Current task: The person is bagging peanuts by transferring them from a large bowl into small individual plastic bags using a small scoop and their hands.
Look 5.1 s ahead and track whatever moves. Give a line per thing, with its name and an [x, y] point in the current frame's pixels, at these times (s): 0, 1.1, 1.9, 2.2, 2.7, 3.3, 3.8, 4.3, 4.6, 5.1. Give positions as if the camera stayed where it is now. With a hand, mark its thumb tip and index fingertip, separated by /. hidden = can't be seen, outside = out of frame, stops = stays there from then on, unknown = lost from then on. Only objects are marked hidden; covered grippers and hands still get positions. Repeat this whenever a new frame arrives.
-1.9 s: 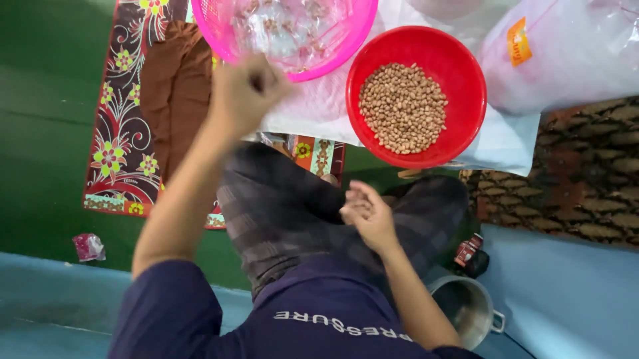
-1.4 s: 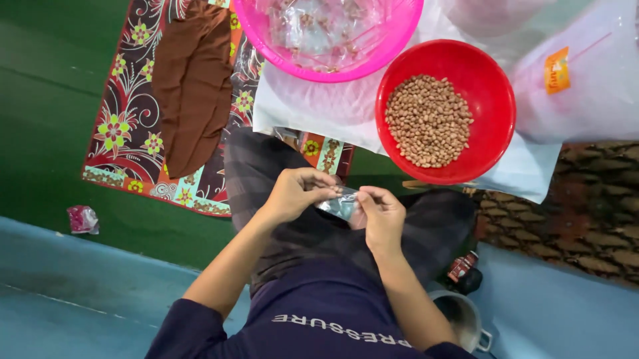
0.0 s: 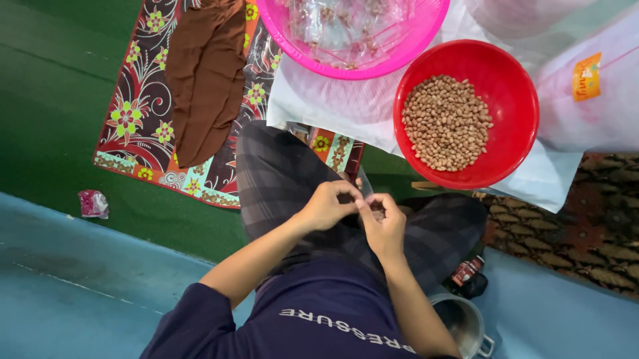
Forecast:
small clear plastic bag of peanuts: [361, 189] [360, 206] [441, 174] [488, 132] hidden hidden hidden hidden hidden hidden
small clear plastic bag of peanuts: hidden hidden hidden hidden hidden hidden hidden outside [358, 175] [355, 192]
left hand: [362, 209]/[361, 202] [352, 207]/[352, 205] [339, 177]/[338, 176] [341, 182]/[342, 183] [341, 186]/[342, 186] [353, 109]/[355, 105] outside outside/[355, 1] [363, 192]/[369, 171] [350, 199]/[339, 191]
right hand: [355, 205]/[365, 207] [362, 217]/[371, 228] [485, 199]/[477, 187] [514, 139]/[510, 131] outside [397, 226]/[396, 222] [390, 216]/[391, 212] [392, 219]/[393, 212] [349, 218]/[377, 174] [363, 193]/[370, 187]

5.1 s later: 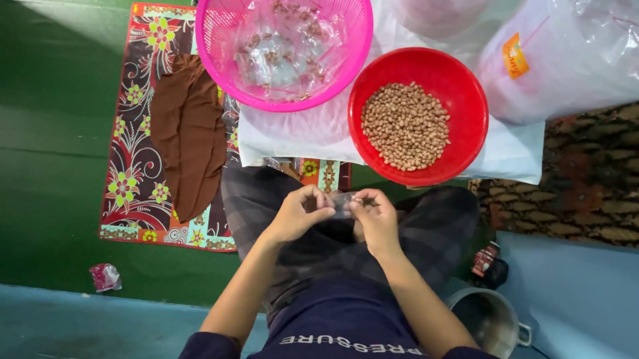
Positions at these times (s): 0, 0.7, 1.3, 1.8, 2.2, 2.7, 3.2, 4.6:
small clear plastic bag of peanuts: [340, 205] [341, 211] [341, 209] [342, 210] [342, 221] [396, 177] [444, 130] hidden
left hand: [337, 213]/[324, 208] [336, 222]/[336, 216] [334, 219]/[335, 217] [337, 224]/[336, 215] [336, 221]/[336, 213] [326, 203]/[321, 201] [330, 213]/[328, 209] [317, 59]/[307, 52]
right hand: [349, 204]/[354, 197] [334, 221]/[342, 216] [342, 216]/[343, 208] [342, 219]/[349, 230] [355, 215]/[347, 207] [422, 195]/[417, 194] [470, 133]/[471, 120] [405, 215]/[402, 210]

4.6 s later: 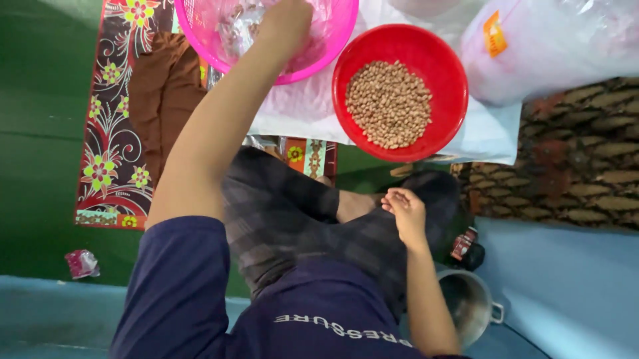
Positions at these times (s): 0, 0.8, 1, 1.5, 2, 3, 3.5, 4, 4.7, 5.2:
small clear plastic bag of peanuts: hidden [297, 126] [331, 189] [336, 198] [329, 197] [340, 208] [408, 108] [518, 75] hidden hidden
left hand: [307, 37]/[297, 29] [303, 133]/[303, 133] [334, 201]/[332, 198] [339, 210]/[334, 213] [329, 202]/[327, 207] [328, 207]/[330, 199] [331, 189]/[328, 189] [331, 196]/[330, 194] [320, 174]/[319, 169] [313, 26]/[311, 7]
right hand: [391, 196]/[389, 192] [363, 205]/[363, 199] [337, 207]/[339, 197] [344, 203]/[340, 205] [338, 205]/[347, 211] [363, 202]/[362, 198] [438, 116]/[438, 105] [557, 61]/[558, 52] [481, 176]/[479, 180] [409, 194]/[411, 191]

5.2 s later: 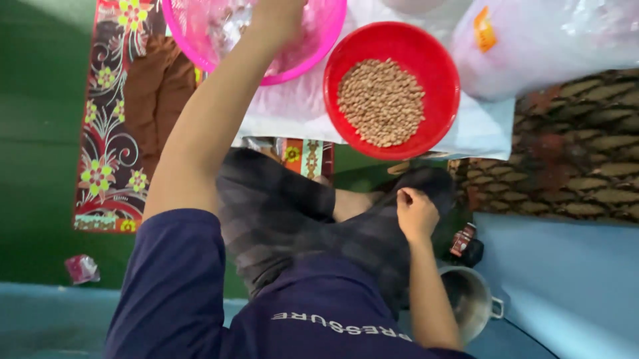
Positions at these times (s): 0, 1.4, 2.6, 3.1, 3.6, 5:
small clear plastic bag of peanuts: hidden [344, 200] [336, 209] [490, 117] [471, 59] hidden
left hand: [300, 31]/[296, 12] [328, 204]/[329, 203] [326, 208]/[323, 201] [314, 198]/[309, 198] [315, 206]/[312, 204] [290, 37]/[291, 19]
right hand: [402, 195]/[404, 191] [339, 198]/[351, 192] [351, 200]/[348, 195] [529, 142]/[536, 141] [490, 64]/[484, 55] [369, 219]/[367, 211]

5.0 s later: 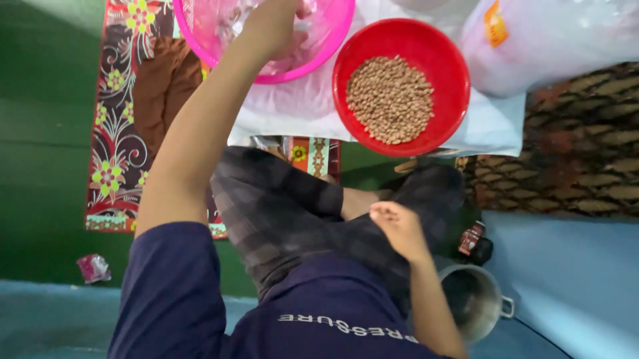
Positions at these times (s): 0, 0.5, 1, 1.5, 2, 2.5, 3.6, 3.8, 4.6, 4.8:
small clear plastic bag of peanuts: hidden hidden [316, 165] [335, 199] [343, 196] [337, 205] [344, 205] [344, 201] [460, 88] hidden
left hand: [297, 35]/[298, 18] [296, 23]/[294, 18] [309, 168]/[312, 167] [325, 189]/[330, 193] [329, 196]/[330, 194] [334, 213]/[331, 209] [333, 204]/[330, 197] [330, 200]/[326, 193] [311, 190]/[309, 183] [313, 192]/[312, 186]
right hand: [375, 217]/[373, 209] [365, 219]/[361, 210] [339, 202]/[339, 175] [346, 203]/[347, 197] [356, 194]/[356, 186] [334, 207]/[335, 205] [353, 201]/[349, 194] [364, 201]/[365, 193] [501, 83]/[496, 71] outside

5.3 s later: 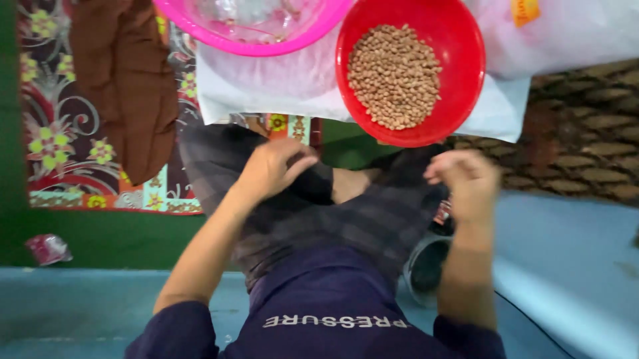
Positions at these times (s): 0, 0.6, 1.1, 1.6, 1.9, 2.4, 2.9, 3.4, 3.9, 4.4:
small clear plastic bag of peanuts: hidden hidden outside [331, 172] [342, 179] [338, 175] [337, 175] [337, 171] [338, 182] [419, 111]
left hand: [313, 159]/[305, 154] outside [295, 15]/[299, 22] [333, 196]/[330, 191] [341, 198]/[334, 196] [336, 183]/[335, 186] [334, 185]/[335, 186] [328, 183]/[328, 181] [332, 186]/[330, 180] [323, 178]/[318, 177]
right hand: [443, 159]/[443, 160] [348, 196]/[343, 190] [346, 195]/[344, 190] [331, 197]/[337, 187] [347, 188]/[344, 183] [346, 177]/[339, 176] [335, 185]/[340, 177] [336, 184]/[339, 186] [351, 175]/[347, 162] [453, 133]/[456, 122]

